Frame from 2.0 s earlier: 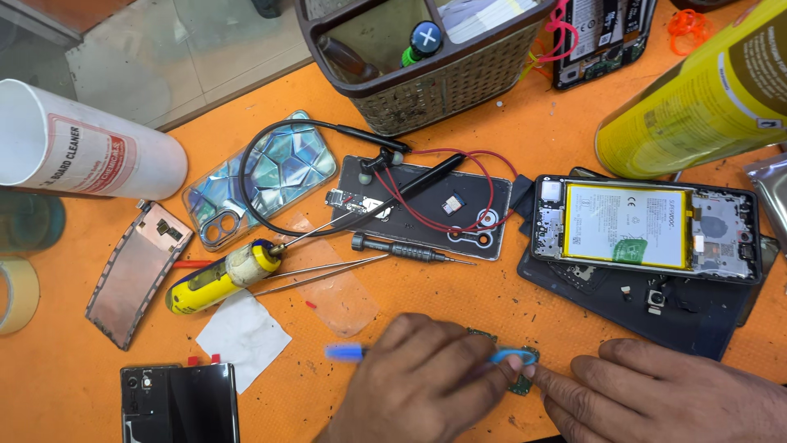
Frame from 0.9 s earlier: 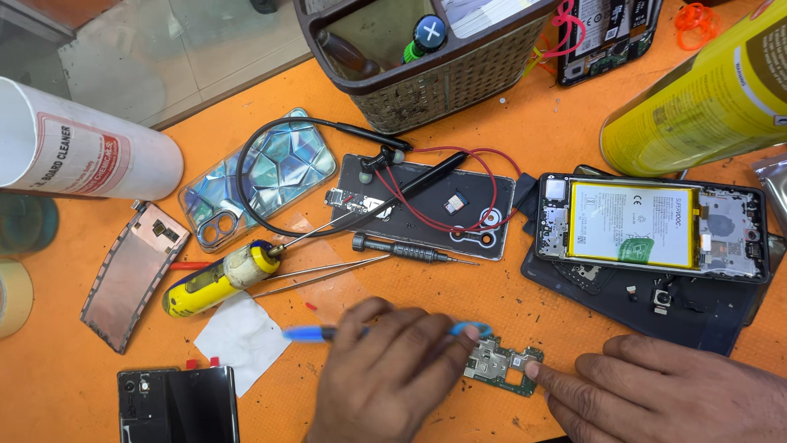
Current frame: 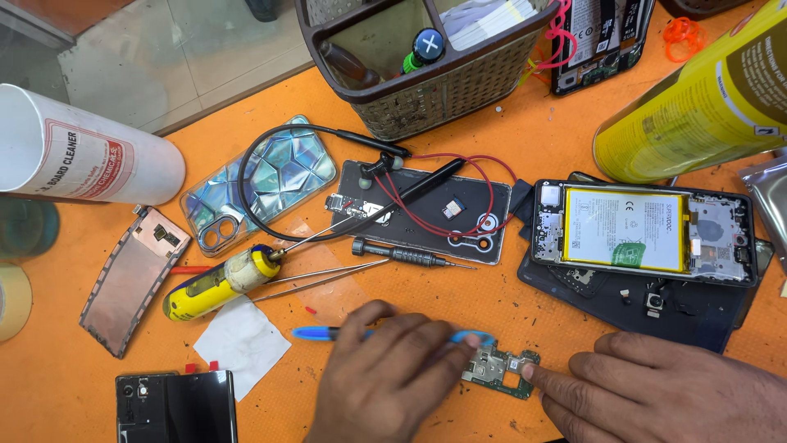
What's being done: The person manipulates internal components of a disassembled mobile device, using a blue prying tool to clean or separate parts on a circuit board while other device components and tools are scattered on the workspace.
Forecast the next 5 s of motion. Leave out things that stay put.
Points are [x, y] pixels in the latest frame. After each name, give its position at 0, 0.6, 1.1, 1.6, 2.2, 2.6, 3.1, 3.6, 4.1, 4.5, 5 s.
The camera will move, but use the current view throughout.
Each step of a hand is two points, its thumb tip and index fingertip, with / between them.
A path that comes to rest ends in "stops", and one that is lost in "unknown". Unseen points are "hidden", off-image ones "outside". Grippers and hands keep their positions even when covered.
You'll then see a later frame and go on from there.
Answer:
blue toothbrush: [393, 336] [392, 345] [389, 342] [401, 357] [409, 354] [413, 364] [399, 345] [390, 341] [401, 365] [388, 350] [403, 351]
left hand: [457, 368]/[471, 340] [463, 378]/[477, 351] [463, 386]/[472, 364] [472, 387]/[486, 363] [476, 389]/[489, 368] [467, 390]/[481, 369] [473, 384]/[482, 373] [462, 389]/[472, 375] [457, 389]/[471, 382] [453, 389]/[460, 377] [459, 376]/[464, 362]

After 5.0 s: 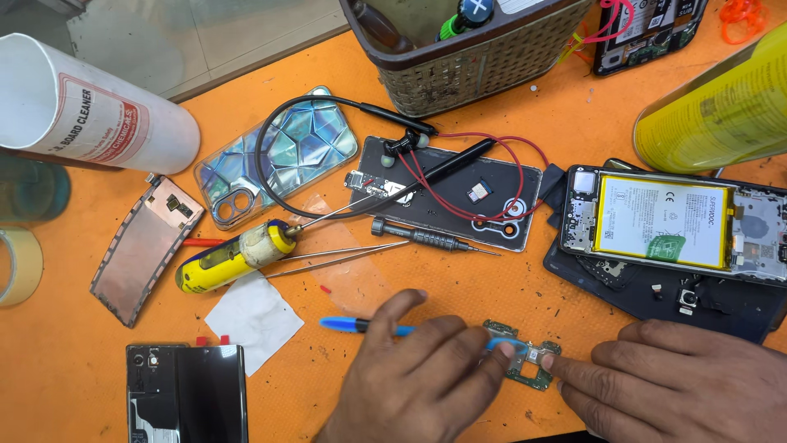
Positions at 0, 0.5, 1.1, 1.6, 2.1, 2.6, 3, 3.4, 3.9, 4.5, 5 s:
blue toothbrush: [424, 335] [419, 321] [427, 334] [420, 329] [406, 345] [424, 365] [443, 363] [462, 377] [470, 371] [456, 349] [469, 348]
left hand: [483, 364]/[490, 350] [487, 362]/[493, 343] [486, 360]/[491, 340] [487, 367]/[494, 353] [481, 381]/[479, 373] [496, 393]/[500, 385] [518, 402]/[525, 395] [523, 405]/[531, 402] [528, 401]/[535, 392] [528, 395]/[532, 385] [537, 375]/[543, 363]
right hand: [617, 414]/[571, 384] [611, 414]/[571, 386] [614, 415]/[570, 383] [618, 424]/[568, 383] [620, 419]/[572, 382] [622, 416]/[573, 376] [627, 417]/[577, 380] [636, 418]/[566, 363] [624, 400]/[563, 350] [622, 422]/[568, 396] [627, 420]/[567, 383]

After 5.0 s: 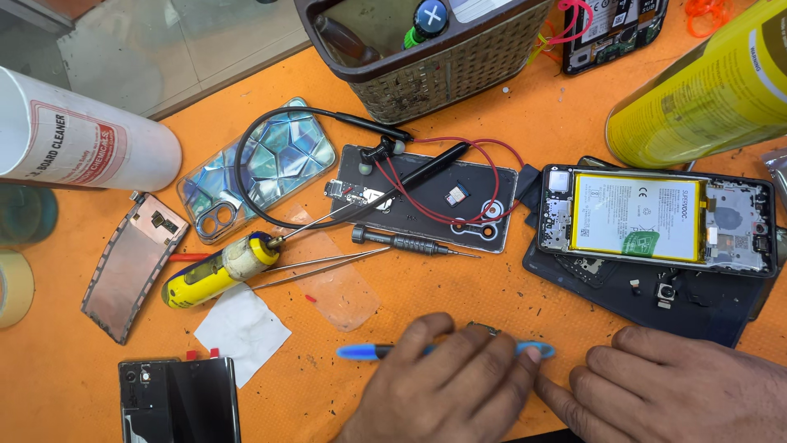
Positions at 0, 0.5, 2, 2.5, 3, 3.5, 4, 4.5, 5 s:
blue toothbrush: [445, 351] [444, 349] [406, 338] [410, 335] [394, 331] [395, 336] [395, 337] [394, 347] [385, 341]
small green circuit board: [498, 341] [503, 345] [503, 357] stops
left hand: [512, 374]/[516, 362] [496, 385]/[508, 357] [460, 364]/[467, 346] [480, 367]/[486, 356] [475, 371]/[477, 361] [472, 366]/[471, 359] [457, 364]/[464, 352] [446, 378]/[453, 364] [451, 380]/[464, 370]
right hand: [608, 414]/[548, 380] [606, 409]/[549, 372] [607, 409]/[541, 363] stops

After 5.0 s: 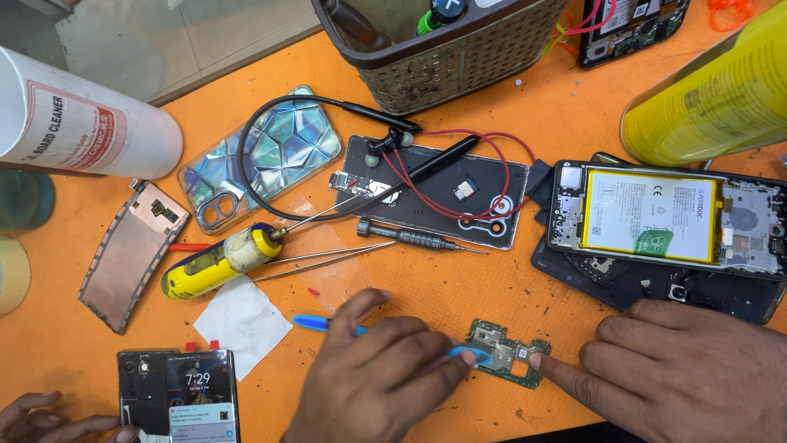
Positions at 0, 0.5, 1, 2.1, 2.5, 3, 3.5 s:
blue toothbrush: [393, 338] [398, 346] [404, 356] [418, 357] [391, 336] [396, 331] [408, 327]
left hand: [461, 380]/[474, 370] [469, 388]/[474, 382] [471, 402]/[479, 391] [468, 396]/[478, 383] [467, 378]/[483, 360] [470, 365]/[478, 349] [470, 365]/[478, 342]

